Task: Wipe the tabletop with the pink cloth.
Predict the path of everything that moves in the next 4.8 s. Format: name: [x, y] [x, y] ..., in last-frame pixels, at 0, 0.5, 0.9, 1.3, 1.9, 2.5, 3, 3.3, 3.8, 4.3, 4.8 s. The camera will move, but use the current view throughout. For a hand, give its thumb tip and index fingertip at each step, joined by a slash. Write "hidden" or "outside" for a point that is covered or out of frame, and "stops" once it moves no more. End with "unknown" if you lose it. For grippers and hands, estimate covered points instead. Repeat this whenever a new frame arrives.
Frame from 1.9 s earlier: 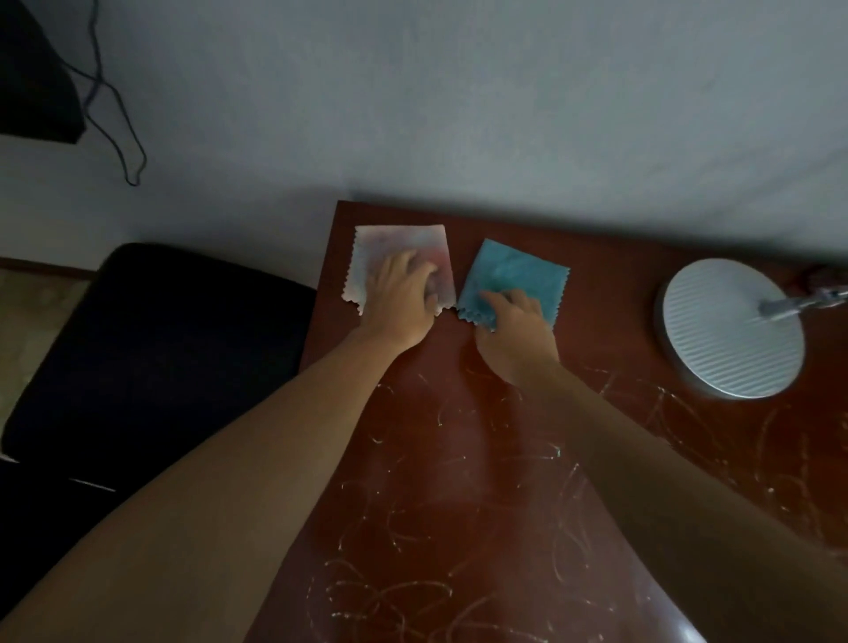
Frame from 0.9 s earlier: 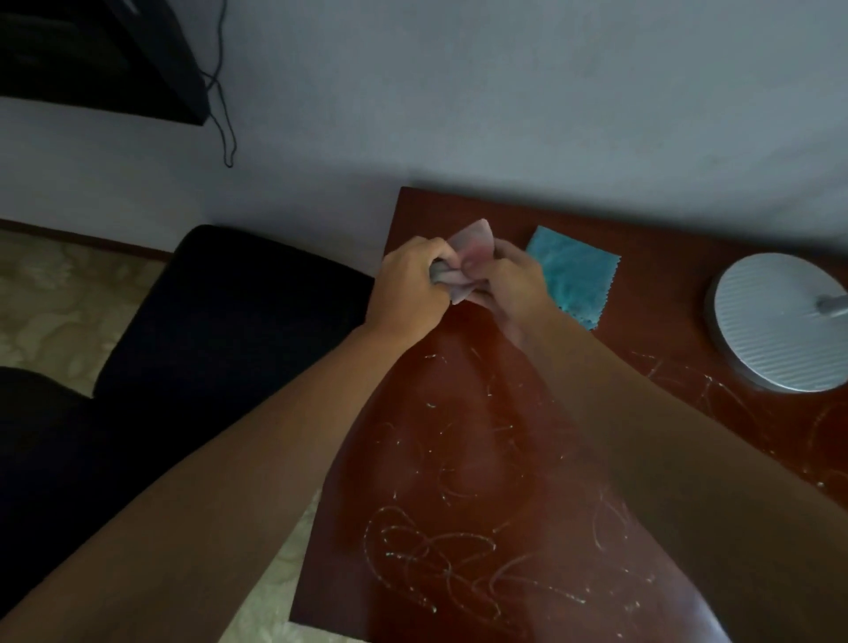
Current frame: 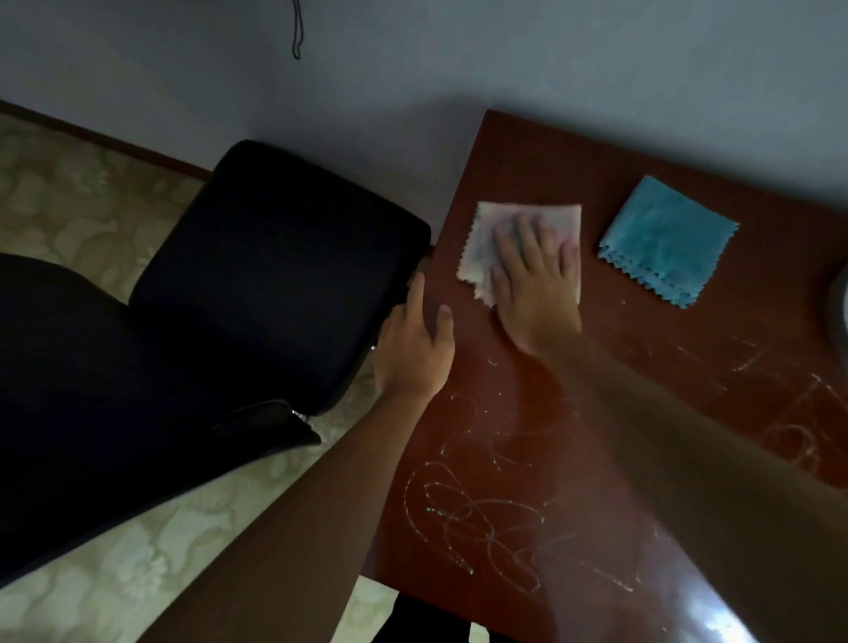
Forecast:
pink cloth: [522, 252] [514, 245] [522, 256] [524, 218] [514, 268] [512, 315] [528, 289] [553, 288] [549, 273] [538, 282] [503, 296]
left hand: [442, 306]/[415, 272] [445, 304]/[415, 273] [447, 304]/[416, 277] [448, 305]/[417, 277] [447, 305]/[418, 279] [447, 306]/[416, 281] [497, 294]/[474, 315] [521, 252]/[497, 271] [558, 209]/[529, 228] [433, 342]/[406, 315] [421, 341]/[409, 318]
right hand: [499, 270]/[505, 229] [502, 243]/[509, 203] [501, 306]/[508, 260] [543, 230]/[531, 197] [545, 245]/[546, 227] [541, 307]/[543, 276] [549, 271]/[551, 259] [584, 258]/[605, 214] [560, 250]/[581, 244] [506, 311]/[512, 290] [474, 324]/[473, 285]

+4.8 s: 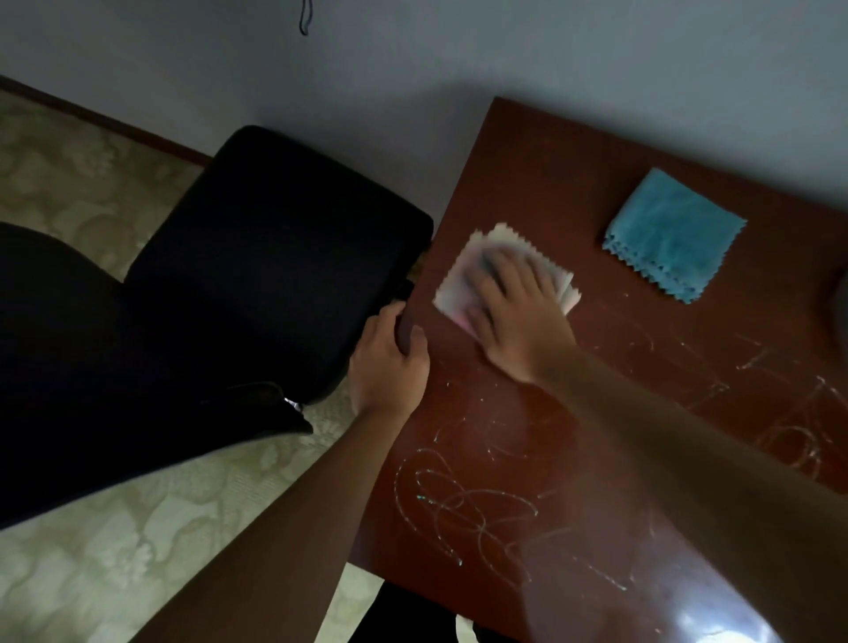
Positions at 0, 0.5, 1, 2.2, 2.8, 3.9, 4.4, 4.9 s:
pink cloth: [504, 282] [487, 328] [476, 329] [518, 426] [499, 440] [455, 432] [501, 430] [490, 423]
left hand: [417, 324]/[406, 301] [381, 387]/[383, 384] [373, 391]/[378, 401] [382, 384]/[379, 382] [382, 385]/[378, 370] [361, 435]/[369, 407] [374, 443]/[373, 407] [374, 444]/[374, 413]
right hand: [472, 309]/[473, 271] [461, 353]/[453, 307] [445, 355]/[440, 304] [484, 453]/[480, 398] [468, 463]/[463, 408] [416, 439]/[428, 390] [466, 435]/[482, 384] [454, 431]/[461, 381]

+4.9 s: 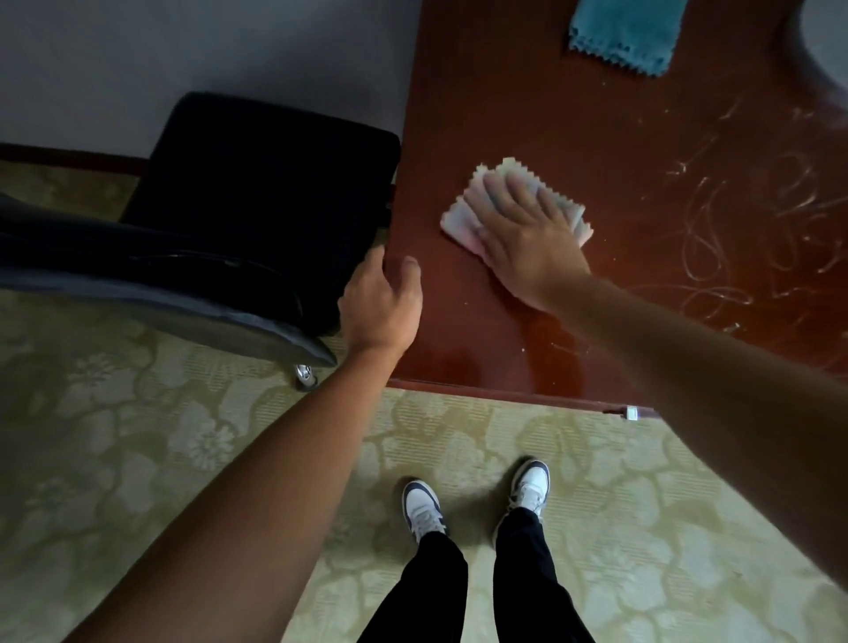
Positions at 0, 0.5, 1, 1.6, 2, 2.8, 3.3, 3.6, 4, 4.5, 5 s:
pink cloth: [513, 215] [504, 250] [493, 275] [550, 264] [538, 264] [666, 259] [727, 193] [639, 311] [634, 157] [619, 105] [555, 103]
left hand: [408, 257]/[398, 252] [404, 260]/[390, 249] [405, 258]/[389, 247] [422, 264]/[387, 245] [418, 262]/[385, 243] [528, 263]/[508, 227] [547, 234]/[514, 210] stops
right hand: [481, 230]/[474, 190] [471, 269]/[459, 230] [460, 306]/[439, 270] [520, 284]/[505, 248] [501, 277]/[493, 242] [624, 273]/[615, 234] [693, 203]/[690, 163] [609, 354]/[581, 320] [607, 178]/[592, 141] [595, 116]/[576, 85] [544, 111]/[520, 92]

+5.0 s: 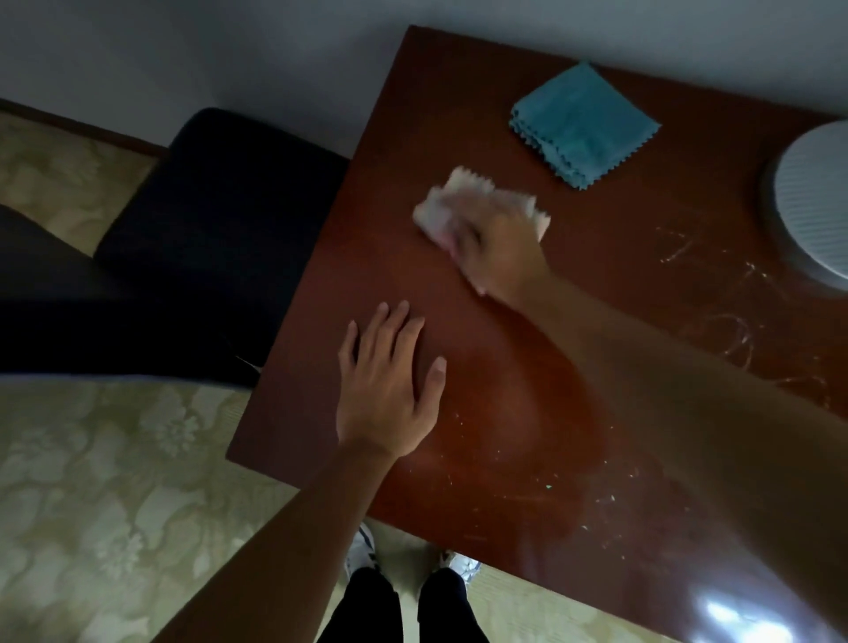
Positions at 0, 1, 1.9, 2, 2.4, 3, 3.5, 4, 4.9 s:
pink cloth: [477, 219] [475, 324] [501, 404] [433, 468] [513, 424] [377, 335] [376, 284] [404, 410] [515, 468]
left hand: [436, 355]/[415, 319] [415, 349]/[405, 314] [387, 389]/[393, 361] [387, 390]/[393, 364] [387, 391]/[392, 372] [316, 351]/[313, 320] [334, 355]/[321, 329] [307, 357]/[311, 339] [429, 476]/[420, 435]
right hand: [463, 226]/[444, 201] [446, 350]/[429, 322] [466, 411]/[472, 375] [396, 485]/[401, 447] [472, 420]/[490, 372] [347, 367]/[340, 325] [350, 317]/[335, 287] [385, 451]/[351, 428] [477, 502]/[454, 462]

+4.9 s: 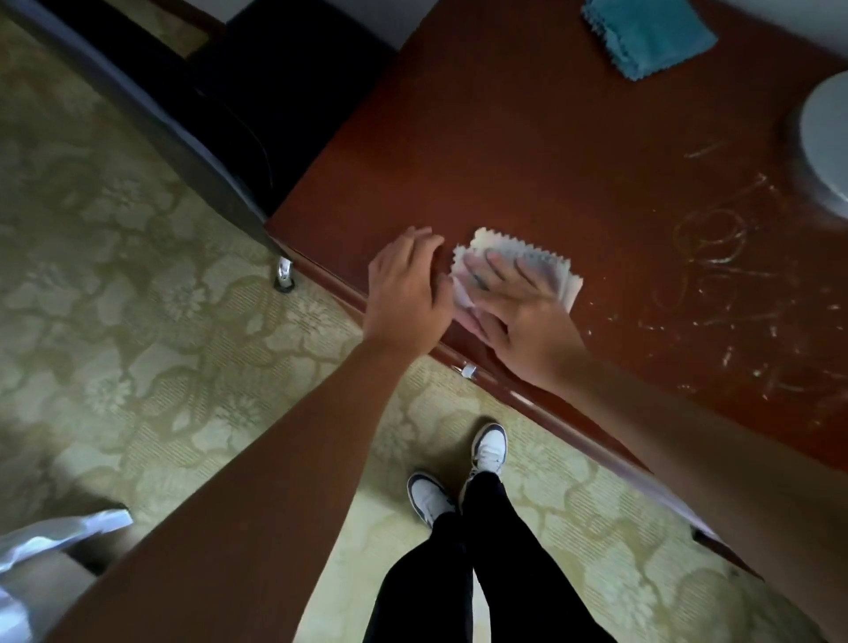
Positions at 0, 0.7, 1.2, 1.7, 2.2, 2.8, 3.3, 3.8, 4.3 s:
pink cloth: [514, 281] [550, 234] [535, 235] [601, 198] [625, 227] [572, 292] [584, 297] [626, 291] [671, 267]
left hand: [438, 275]/[438, 245] [433, 264]/[433, 237] [431, 264]/[433, 237] [427, 261]/[432, 231] [497, 276]/[499, 247] [507, 272]/[491, 239] [504, 276]/[491, 245] [509, 286]/[500, 253] [509, 286]/[498, 253]
right hand: [475, 302]/[461, 273] [508, 245]/[507, 212] [489, 251]/[483, 227] [558, 205]/[557, 173] [589, 235]/[581, 204] [531, 311]/[511, 293] [538, 319]/[527, 298] [586, 305]/[581, 274] [634, 268]/[635, 233]

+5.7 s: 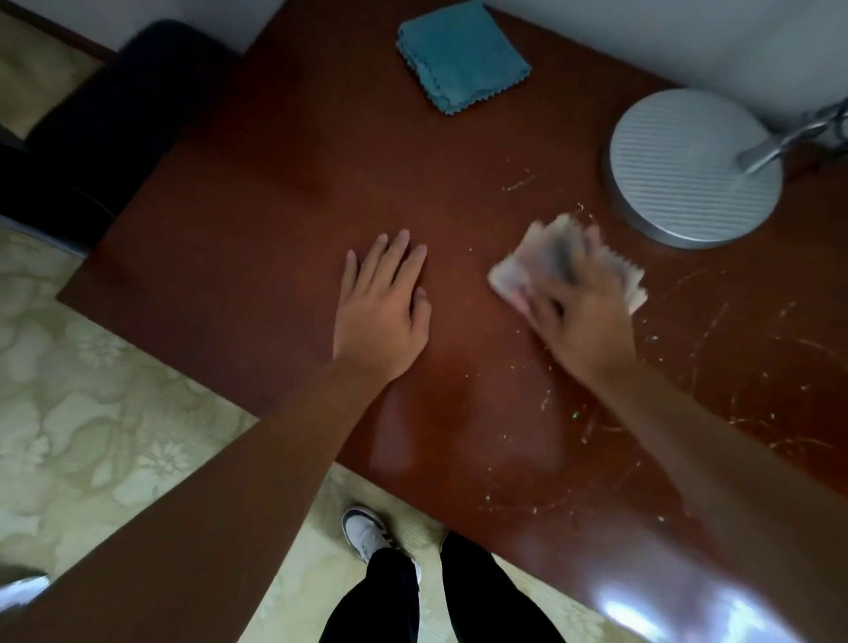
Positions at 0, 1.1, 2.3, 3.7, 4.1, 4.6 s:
pink cloth: [566, 272] [544, 167] [517, 293] [556, 230] [578, 200] [597, 231]
left hand: [415, 287]/[415, 246] [449, 244]/[447, 210] [426, 239]/[424, 214] [438, 243]/[428, 212] stops
right hand: [529, 283]/[524, 253] [518, 173]/[508, 142] [492, 324]/[470, 308] [537, 239]/[523, 209] [562, 202]/[553, 177] [566, 221]/[568, 200]

